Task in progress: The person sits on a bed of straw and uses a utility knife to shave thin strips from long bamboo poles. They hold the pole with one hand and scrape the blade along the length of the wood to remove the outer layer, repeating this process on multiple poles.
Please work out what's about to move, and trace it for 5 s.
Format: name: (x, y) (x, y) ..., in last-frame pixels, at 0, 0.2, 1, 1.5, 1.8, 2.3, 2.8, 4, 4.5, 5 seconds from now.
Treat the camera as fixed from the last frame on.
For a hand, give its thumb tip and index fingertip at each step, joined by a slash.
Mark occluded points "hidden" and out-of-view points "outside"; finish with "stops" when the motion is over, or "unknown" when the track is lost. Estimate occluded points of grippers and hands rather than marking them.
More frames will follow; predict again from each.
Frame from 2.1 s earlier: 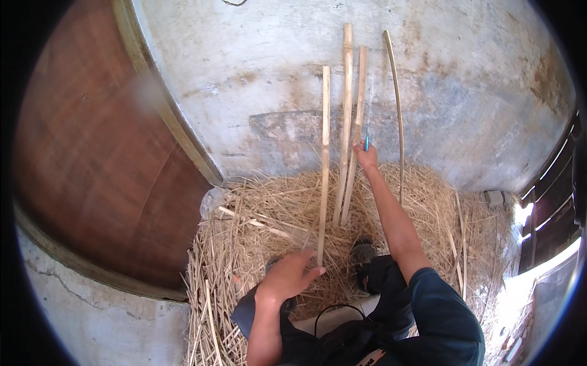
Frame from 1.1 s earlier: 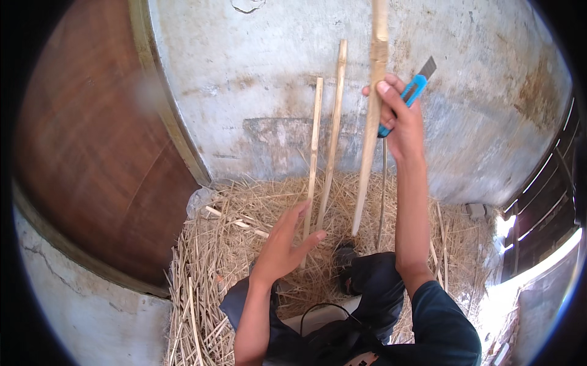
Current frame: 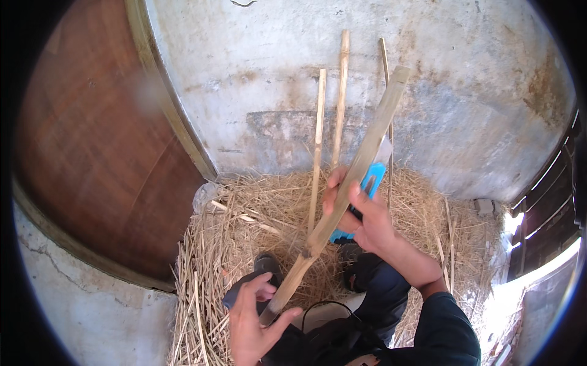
wide flat bamboo slat: (339, 207) (337, 205) (327, 202) (332, 204) (332, 208) (332, 253) (321, 219) (328, 234) (329, 264) (306, 237)
blue utility knife: (366, 189) (358, 197) (325, 266) (324, 269) (322, 269) (391, 165) (326, 266) (358, 215) (388, 150) (374, 195)
left hand: (296, 307)/(269, 275) (306, 288)/(298, 267) (299, 285)/(304, 292) (303, 288)/(304, 291) (301, 290)/(303, 293) (299, 316)/(301, 319) (292, 292)/(303, 304) (302, 306)/(302, 310) (300, 324)/(301, 326) (282, 299)/(301, 311)
right hand: (358, 179)/(331, 180) (345, 194)/(316, 194) (323, 276)/(325, 252) (321, 278)/(322, 255) (321, 276)/(324, 254) (384, 168)/(383, 166) (323, 275)/(327, 256) (349, 222)/(356, 209) (378, 150)/(378, 152) (363, 199)/(361, 192)

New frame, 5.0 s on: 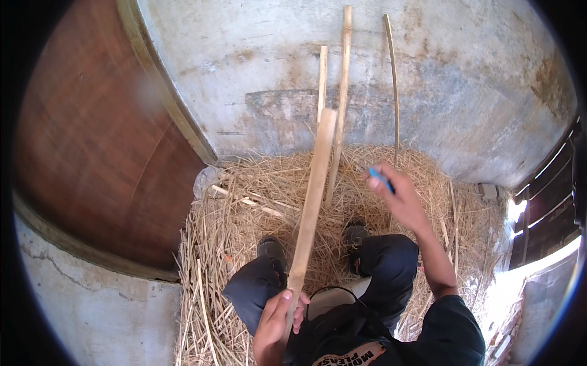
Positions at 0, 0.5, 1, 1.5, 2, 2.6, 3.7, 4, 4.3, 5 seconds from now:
wide flat bamboo slat: (308, 222) (336, 219) (327, 205) (335, 192) (328, 192) (326, 223) (334, 201) (353, 251) (319, 216) (337, 201)
blue utility knife: (380, 178) (370, 201) (352, 244) (332, 269) (329, 267) (401, 177) (331, 267) (421, 147) (359, 237) (331, 267)
left hand: (286, 290)/(306, 301) (307, 280)/(323, 285) (312, 280)/(308, 282) (316, 281)/(307, 279) (315, 281)/(303, 279) (314, 298)/(304, 298) (310, 285)/(304, 286) (322, 312)/(310, 308) (309, 292)/(299, 292) (314, 286)/(301, 289)
right hand: (368, 182)/(366, 174) (343, 215)/(336, 212) (340, 256)/(343, 236) (329, 280)/(330, 256) (326, 276)/(329, 253) (390, 180)/(391, 171) (328, 274)/(332, 253) (414, 151)/(408, 154) (349, 242)/(354, 227) (327, 277)/(331, 255)

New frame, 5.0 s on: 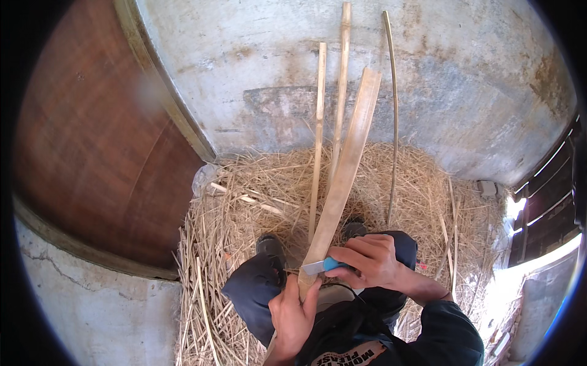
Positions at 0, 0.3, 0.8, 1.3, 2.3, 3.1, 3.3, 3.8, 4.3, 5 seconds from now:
wide flat bamboo slat: (337, 198) (343, 199) (330, 217) (340, 203) (347, 238) (296, 211) (294, 210) (283, 209) stops
blue utility knife: (331, 264) (334, 265) (367, 228) (333, 265) (401, 167) (386, 191) (374, 198) (365, 204) (373, 200) (372, 200)
left hand: (314, 282)/(301, 286) (321, 287)/(307, 287) (311, 292)/(310, 291) (318, 285)/(314, 280) (321, 304)/(312, 301) (279, 284)/(290, 305) (279, 284)/(289, 304) (272, 284)/(284, 303) stops
right hand: (328, 273)/(331, 252) (337, 263)/(340, 245) (357, 234)/(362, 217) (329, 277)/(334, 254) (386, 178)/(390, 172) (387, 196)/(371, 175) (380, 213)/(369, 177) (373, 224)/(363, 185) (378, 209)/(365, 188) (370, 216)/(372, 177)

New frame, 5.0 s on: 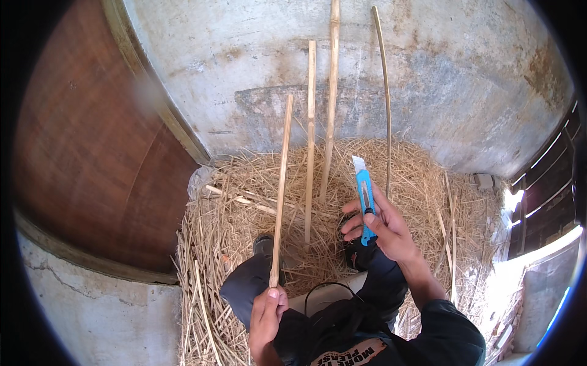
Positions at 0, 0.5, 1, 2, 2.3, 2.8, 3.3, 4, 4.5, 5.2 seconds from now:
wide flat bamboo slat: (279, 210) (278, 209) (278, 205) (315, 193) (331, 193) (326, 194) (326, 206) (322, 205) (330, 200) (326, 210)
blue utility knife: (365, 199) (362, 199) (365, 228) (340, 267) (333, 268) (332, 265) (338, 248) (338, 262) (330, 265) (331, 263)
left hand: (269, 286)/(281, 306) (269, 286)/(282, 305) (269, 288)/(282, 306) (300, 288)/(301, 288) (313, 285)/(303, 285) (314, 284)/(301, 285) (316, 291)/(306, 290) (309, 287)/(299, 280) (314, 282)/(302, 279) (309, 288)/(299, 291)
right hand: (364, 215)/(364, 175) (369, 232)/(364, 175) (380, 274)/(364, 201) (338, 279)/(329, 250) (333, 279)/(328, 253) (333, 275)/(329, 248) (352, 236)/(356, 214) (335, 269)/(334, 248) (328, 274)/(328, 252) (327, 270)/(330, 249)

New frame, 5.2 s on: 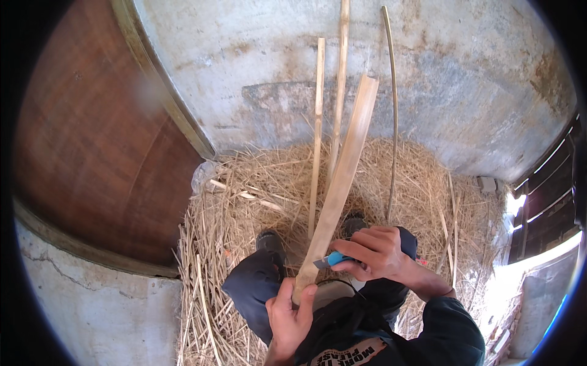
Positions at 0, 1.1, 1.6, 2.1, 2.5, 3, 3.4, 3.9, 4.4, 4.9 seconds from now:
wide flat bamboo slat: (333, 206) (323, 259) (330, 205) (337, 194) (334, 197) (345, 245) (326, 212) (331, 202) (330, 207) (284, 238)
blue utility knife: (337, 259) (406, 121) (336, 260) (333, 265) (331, 266) (402, 165) (336, 263) (331, 266) (329, 267) (420, 154)
left hand: (313, 284)/(303, 287) (302, 315)/(299, 317) (311, 279)/(304, 275) (313, 279)/(310, 276) (311, 282)/(306, 280) (312, 307)/(311, 303) (305, 288)/(301, 290) (315, 282)/(305, 283) (311, 288)/(303, 290) (275, 302)/(278, 306)
right hand: (332, 266)/(336, 245) (400, 122)/(397, 122) (333, 269)/(335, 247) (328, 275)/(332, 252) (327, 273)/(332, 251) (396, 167)/(396, 160) (332, 270)/(336, 250) (327, 275)/(331, 255) (335, 255)/(341, 237) (413, 161)/(416, 158)

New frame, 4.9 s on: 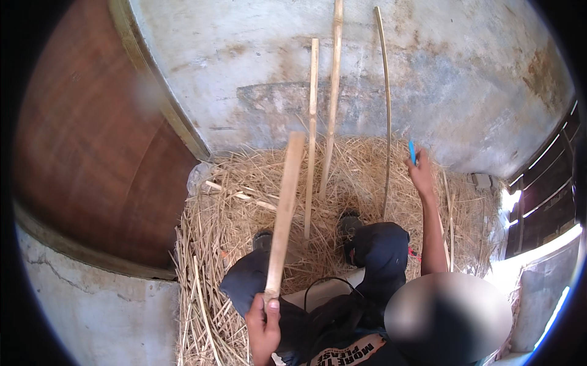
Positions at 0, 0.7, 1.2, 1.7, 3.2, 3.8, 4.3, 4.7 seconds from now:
wide flat bamboo slat: (281, 236) (286, 215) (295, 200) (304, 191) (289, 191) (266, 203) (274, 202) (279, 202)
blue utility knife: (413, 152) (411, 256) (413, 255) (416, 249) (373, 200) (349, 197) (352, 192) (356, 196)
small red plastic tool: (414, 253) (414, 253) (408, 254) hidden (369, 213) (344, 199) (352, 197) (360, 209)
left hand: (274, 300)/(277, 304) (275, 286)/(278, 296) (285, 274)/(288, 283) (293, 261)/(295, 263) (281, 272)/(283, 282) (265, 279)/(271, 287) (270, 278)/(275, 285) (273, 277)/(278, 283)
right hand: (407, 159)/(409, 155) (406, 259)/(409, 258) (405, 252)/(409, 252) (409, 246)/(408, 254) (369, 205)/(367, 208) (346, 196)/(345, 196) (352, 198)/(360, 186) (365, 197)/(364, 195)

